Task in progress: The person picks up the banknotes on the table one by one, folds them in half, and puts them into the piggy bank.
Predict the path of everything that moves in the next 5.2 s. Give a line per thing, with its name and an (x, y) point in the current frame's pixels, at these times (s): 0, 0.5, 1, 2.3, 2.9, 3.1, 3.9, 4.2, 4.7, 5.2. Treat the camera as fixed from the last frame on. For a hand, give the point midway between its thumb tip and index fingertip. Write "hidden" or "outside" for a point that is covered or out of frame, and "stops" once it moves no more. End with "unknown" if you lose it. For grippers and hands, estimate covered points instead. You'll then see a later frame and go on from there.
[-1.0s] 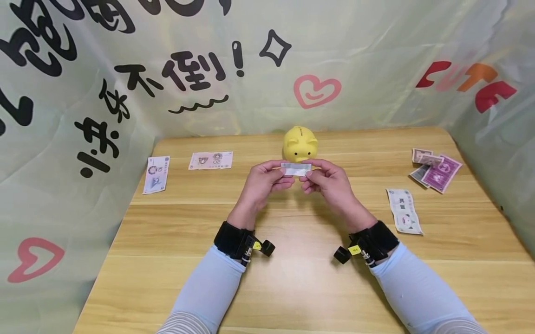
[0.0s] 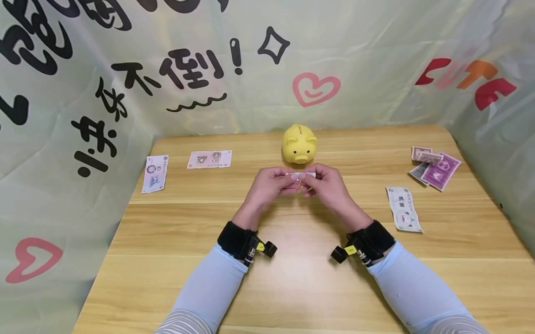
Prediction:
folded pale blue banknote: (301, 176) (297, 176) (302, 160) (307, 112) hidden hidden hidden hidden hidden hidden
left hand: (301, 176) (297, 176) (297, 163) (307, 137) stops
right hand: (305, 176) (309, 175) (307, 162) (309, 110) (305, 119) (304, 122) (305, 129) (308, 130) (308, 130) (317, 134)

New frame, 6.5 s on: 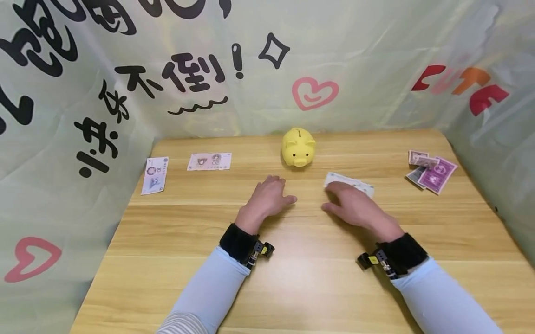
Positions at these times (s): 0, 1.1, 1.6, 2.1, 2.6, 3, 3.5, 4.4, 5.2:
white and green banknote: (349, 185) (309, 190) (306, 183) (296, 150) (302, 171) (302, 163) (300, 172) (293, 173) (300, 174)
left hand: (294, 189) (301, 186) (299, 179) (296, 160) (297, 166) (296, 166) (294, 165) (290, 160) (295, 166)
right hand: (330, 197) (317, 189) (314, 181) (312, 161) (310, 161) (313, 164) (312, 163) (305, 164) (308, 167)

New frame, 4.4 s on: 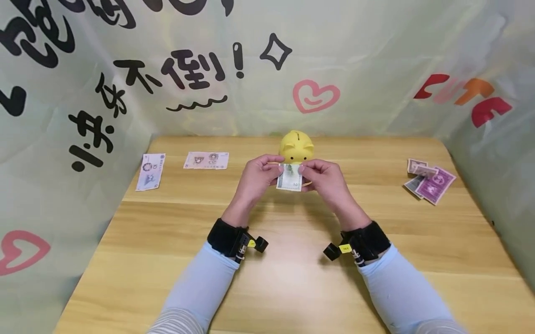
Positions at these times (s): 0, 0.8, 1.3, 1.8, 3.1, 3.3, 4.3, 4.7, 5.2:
white and green banknote: (290, 177) (295, 179) (294, 174) (296, 169) (295, 171) (296, 172) (297, 174) (294, 178) (299, 170)
left hand: (288, 163) (292, 169) (290, 167) (295, 169) (291, 169) (292, 169) (296, 170) stops

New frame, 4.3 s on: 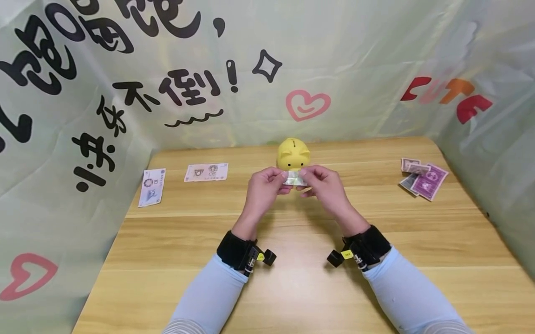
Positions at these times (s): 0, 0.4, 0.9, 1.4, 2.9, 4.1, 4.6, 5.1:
white and green banknote: (294, 179) (292, 183) (296, 176) (292, 177) (294, 180) (310, 154) (307, 138) (303, 137)
left hand: (293, 175) (295, 177) (294, 176) (291, 174) (296, 178) (288, 150) (301, 147) (304, 155)
right hand: (305, 172) (300, 182) (304, 176) (306, 175) (302, 177) (317, 150) (312, 133) (306, 138)

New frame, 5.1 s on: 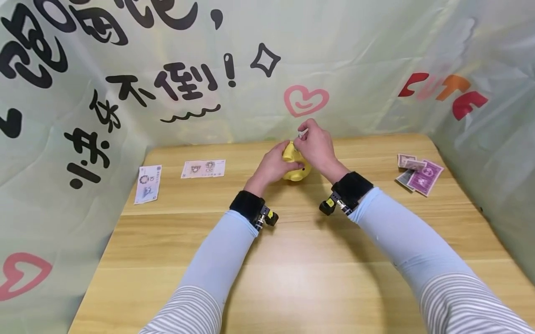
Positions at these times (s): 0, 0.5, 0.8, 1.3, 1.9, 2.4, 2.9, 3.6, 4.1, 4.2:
left hand: (303, 152) (301, 150) (302, 151) (300, 150) (299, 151) (298, 151) (299, 150) (297, 148) (277, 173) (275, 175)
right hand: (304, 134) (299, 135) (298, 138) (299, 143) (301, 146) (300, 149) (300, 149) (342, 161) (383, 172) (383, 175)

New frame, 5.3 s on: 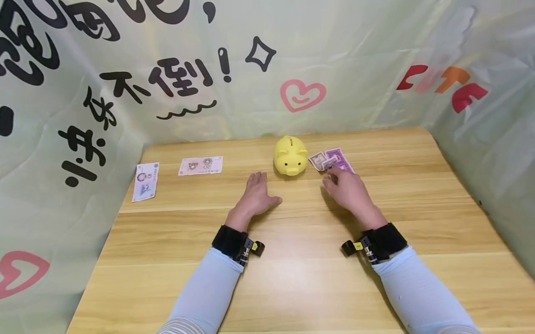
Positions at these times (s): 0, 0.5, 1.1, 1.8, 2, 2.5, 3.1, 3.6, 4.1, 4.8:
brown banknote: (322, 161) (322, 162) (323, 140) (280, 175) (283, 176) (290, 172) (292, 198) (286, 180) (292, 178) (294, 184)
right hand: (332, 174) (333, 165) (333, 154) (294, 184) (299, 179) (312, 172) (303, 177) (299, 191) (306, 176) (307, 176)

